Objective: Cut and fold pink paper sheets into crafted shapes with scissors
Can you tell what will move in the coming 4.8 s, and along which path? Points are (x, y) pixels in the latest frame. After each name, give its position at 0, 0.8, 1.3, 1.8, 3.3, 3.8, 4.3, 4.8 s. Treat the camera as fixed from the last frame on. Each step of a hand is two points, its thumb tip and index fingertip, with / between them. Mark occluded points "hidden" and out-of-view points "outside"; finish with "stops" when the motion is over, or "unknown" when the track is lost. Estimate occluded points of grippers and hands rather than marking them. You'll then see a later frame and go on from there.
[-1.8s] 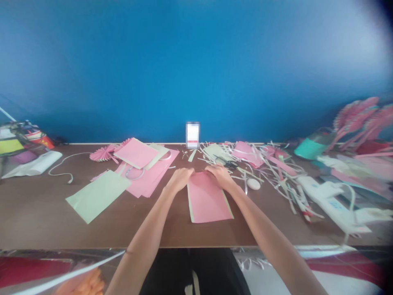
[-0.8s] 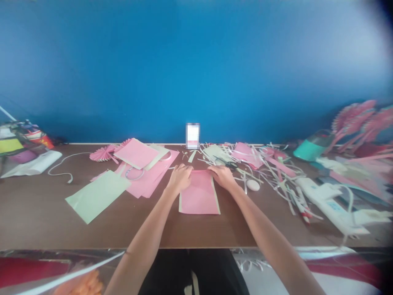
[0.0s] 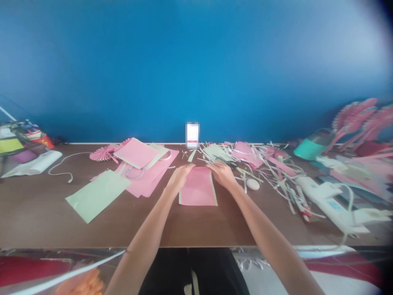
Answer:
pink paper sheet with green backing: (198, 187) (200, 167) (193, 157) (192, 162) stops
left hand: (182, 174)/(197, 165) (199, 174)/(201, 173) (185, 167)/(188, 156) (195, 172)/(197, 171) (189, 177)/(196, 175) (195, 175)/(198, 177) (191, 176)/(195, 178) (199, 179)/(198, 178)
right hand: (212, 169)/(206, 168) (218, 167)/(212, 160) (210, 172)/(204, 169) (211, 173)/(207, 175) (207, 172)/(207, 175) (204, 177)/(203, 178) stops

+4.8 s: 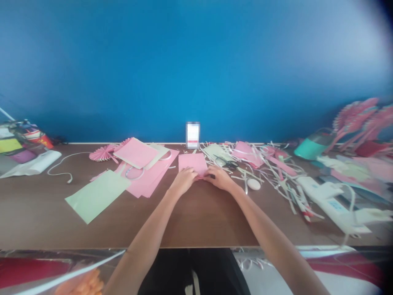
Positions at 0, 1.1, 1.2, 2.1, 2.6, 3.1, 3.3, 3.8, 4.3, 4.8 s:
left hand: (200, 179)/(198, 178) (195, 173)/(199, 173) (195, 174)/(199, 174) (190, 176)/(201, 171) (196, 175)/(201, 176) (192, 176)/(203, 173) (192, 176)/(202, 172) (192, 174)/(197, 174) (188, 173)/(195, 171) (183, 175)/(193, 169)
right hand: (205, 178)/(205, 178) (206, 173)/(203, 174) (206, 172)/(203, 174) (210, 172)/(203, 171) stops

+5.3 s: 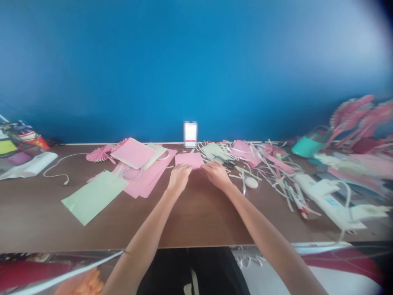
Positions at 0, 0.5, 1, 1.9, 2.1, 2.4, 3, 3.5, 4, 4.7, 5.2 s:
pink paper sheet with green backing: (190, 160) (195, 159) (191, 162) (189, 161) (189, 163) (189, 162) (195, 160) (200, 174) (197, 185) (194, 182) (197, 188)
thin pale green paper strip: hidden hidden hidden hidden hidden hidden hidden (220, 190) (220, 190) (221, 211) hidden
left hand: (189, 171)/(193, 171) (182, 168)/(190, 164) (180, 174)/(188, 171) (192, 174)/(197, 175) (192, 176)/(195, 177) (189, 176)/(194, 176) (185, 164)/(186, 162) (184, 159)/(184, 160) (184, 166)/(185, 166) (220, 202)/(211, 201) (242, 232)/(238, 232)
right hand: (205, 169)/(202, 170) (213, 166)/(205, 161) (199, 176)/(196, 171) (201, 174)/(199, 175) (200, 175)/(200, 176) (202, 175)/(201, 176) (212, 161)/(210, 163) (216, 157)/(215, 158) (208, 166)/(207, 167) stops

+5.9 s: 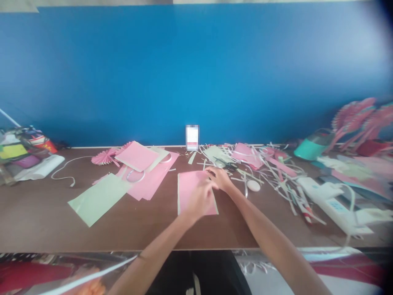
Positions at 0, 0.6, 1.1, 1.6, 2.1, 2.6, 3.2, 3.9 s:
pink paper sheet with green backing: (194, 190) (206, 200) (201, 198) (199, 195) (200, 197) (197, 198) (200, 199) (197, 195)
left hand: (208, 192)/(218, 189) (198, 174)/(198, 175) (197, 175)/(199, 177) (189, 175)/(195, 175) (191, 175)/(196, 178) (192, 176)/(195, 179) (190, 180)/(193, 182) (189, 176)/(192, 176)
right hand: (209, 173)/(205, 172) (209, 173)/(206, 174) (207, 174)/(204, 175) (208, 175)/(202, 177) (208, 177)/(202, 178) (205, 178)/(198, 177) (206, 178)/(199, 179) (206, 176)/(204, 177)

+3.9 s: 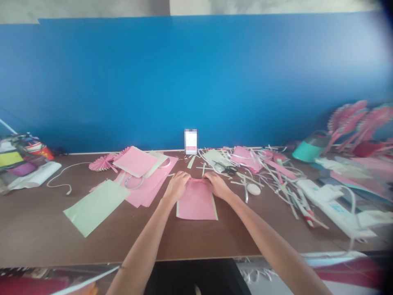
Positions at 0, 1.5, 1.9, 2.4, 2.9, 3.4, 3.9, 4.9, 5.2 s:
pink paper sheet with green backing: (197, 200) (200, 201) (199, 204) (198, 205) (202, 204) (204, 206) (206, 204) (205, 202) (200, 198)
left hand: (189, 180)/(191, 181) (191, 182)/(199, 180) (195, 181)/(199, 182) (195, 181)/(198, 184) (191, 181)/(193, 185) stops

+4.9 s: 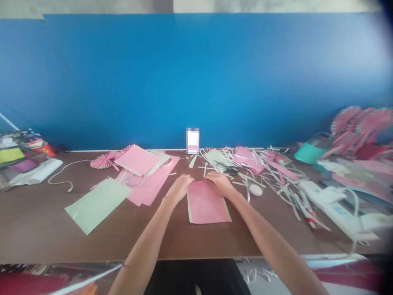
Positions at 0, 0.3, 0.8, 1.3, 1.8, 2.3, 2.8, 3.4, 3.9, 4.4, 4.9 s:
pink paper sheet with green backing: (207, 202) (202, 198) (197, 182) (193, 164) (200, 173) (200, 169) (201, 169) (198, 169) (195, 168) (194, 168) (193, 171)
right hand: (207, 180)/(205, 182) (209, 176)/(208, 179) (213, 175)/(205, 172) (215, 177)/(210, 171) (214, 176)/(209, 172) (214, 175)/(208, 171) (214, 175)/(208, 172) (213, 176)/(207, 174) (212, 175)/(205, 174) (209, 180)/(204, 181) (205, 181)/(205, 183)

